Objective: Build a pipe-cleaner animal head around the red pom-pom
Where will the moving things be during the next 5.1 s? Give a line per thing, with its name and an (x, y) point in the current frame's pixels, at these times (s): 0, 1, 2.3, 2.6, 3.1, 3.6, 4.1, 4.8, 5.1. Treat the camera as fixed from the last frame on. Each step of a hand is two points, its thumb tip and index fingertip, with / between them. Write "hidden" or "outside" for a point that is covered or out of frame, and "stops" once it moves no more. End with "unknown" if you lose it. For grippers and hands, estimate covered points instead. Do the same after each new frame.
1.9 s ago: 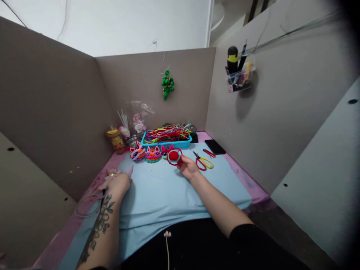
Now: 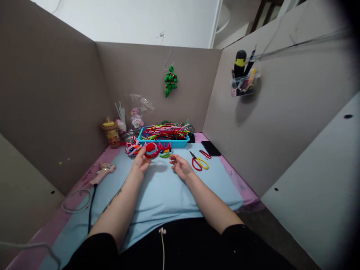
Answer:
red pom-pom with blue and red pipe-cleaner rings: (151, 150) (168, 160) (165, 169) (169, 160) (167, 158) (167, 157) (169, 156) (162, 155) (161, 154)
left hand: (147, 147)/(148, 144) (165, 159)/(168, 151) (166, 160)/(168, 156) (165, 158)/(168, 152) (164, 156)/(166, 151) (165, 158)/(167, 151) (165, 155)/(161, 148) (160, 155)/(156, 152) (158, 154)/(153, 154)
right hand: (175, 156)/(173, 155) (174, 157)/(174, 156) (170, 161)/(171, 163) (174, 155)/(175, 157) (174, 157)/(174, 158) (173, 157)/(176, 159) (175, 156)/(176, 158) (179, 150)/(178, 148) (162, 140)/(159, 140)

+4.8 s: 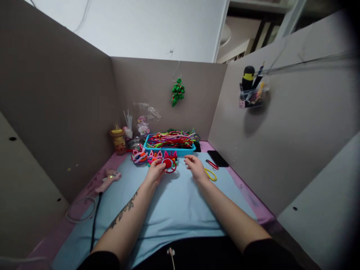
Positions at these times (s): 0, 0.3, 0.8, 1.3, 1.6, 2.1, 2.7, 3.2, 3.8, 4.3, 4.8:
red pom-pom with blue and red pipe-cleaner rings: (169, 164) (168, 163) (159, 160) (158, 160) (160, 160) (160, 162) (160, 162) (154, 162) (155, 164) (160, 163) (169, 165)
green pipe cleaner: hidden hidden hidden hidden hidden hidden hidden hidden hidden (148, 112) (190, 151)
left hand: (167, 163)/(162, 160) (165, 163)/(159, 162) (157, 161)/(153, 162) (156, 161)/(152, 162) (157, 162)/(154, 163) (158, 162)/(154, 163) (158, 162)/(154, 163) (152, 163)/(147, 165) (153, 164)/(149, 166) (158, 163)/(155, 163) (167, 166)/(163, 162)
right hand: (186, 159)/(185, 157) (169, 149)/(165, 148) (165, 150)/(164, 148) (168, 149)/(164, 148) (167, 133)/(168, 132) (171, 130)/(170, 129) (166, 145)/(161, 144) (151, 145)/(147, 143) (136, 135)/(135, 136) (157, 95)/(157, 88) (179, 162)/(177, 160)

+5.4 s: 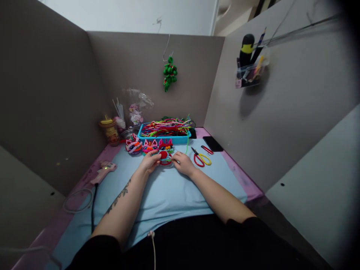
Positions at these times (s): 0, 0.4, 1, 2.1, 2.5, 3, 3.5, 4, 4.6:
green pipe cleaner: (187, 146) (187, 145) (187, 145) (189, 143) (188, 143) (186, 140) (183, 137) stops
left hand: (162, 155)/(159, 151) (164, 156)/(159, 152) (166, 159)/(162, 150) (169, 161)/(164, 144) (170, 161)/(162, 145) (169, 159)/(158, 148) (170, 157)/(157, 146) stops

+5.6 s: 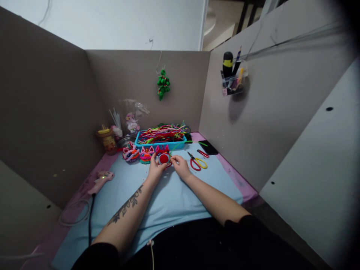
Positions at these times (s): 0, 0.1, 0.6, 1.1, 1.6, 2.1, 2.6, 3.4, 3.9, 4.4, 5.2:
green pipe cleaner: (190, 143) (187, 144) (189, 148) (189, 148) (191, 145) (167, 137) (166, 146) (185, 179) (175, 182) (173, 158) (199, 165)
right hand: (172, 160)/(170, 161) (171, 161)/(169, 160) (172, 160)/(170, 157) (174, 158)/(171, 157) (170, 163)/(168, 157) (171, 160)/(174, 156) (171, 160)/(176, 156) (173, 159)/(177, 156) (172, 162)/(175, 157) (173, 160)/(177, 158) (172, 159)/(173, 158)

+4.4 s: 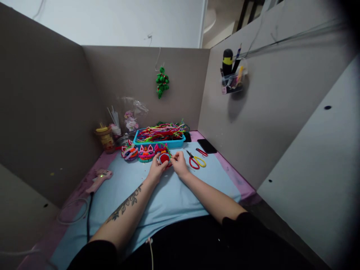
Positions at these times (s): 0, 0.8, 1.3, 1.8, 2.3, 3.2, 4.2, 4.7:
green pipe cleaner: (172, 156) (198, 163) (200, 165) (199, 163) (200, 153) (189, 143) (186, 140) (183, 140)

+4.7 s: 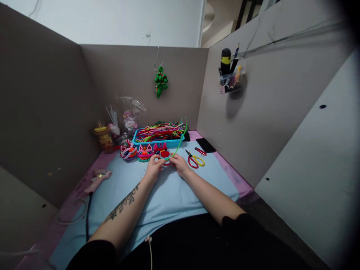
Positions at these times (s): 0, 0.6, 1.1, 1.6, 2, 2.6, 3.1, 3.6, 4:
green pipe cleaner: (182, 140) (183, 139) (183, 139) (176, 137) (177, 136) (176, 136) (184, 141) (180, 139) (187, 144)
left hand: (166, 159)/(159, 158) (164, 158)/(161, 157) (163, 158)/(161, 154) stops
right hand: (169, 157)/(170, 161) (168, 158)/(171, 163) (167, 160)/(169, 162) (165, 164)/(165, 159) (166, 163)/(165, 161) (167, 162)/(166, 160) (165, 164)/(163, 162) (166, 161)/(167, 159) (174, 154)/(175, 152)

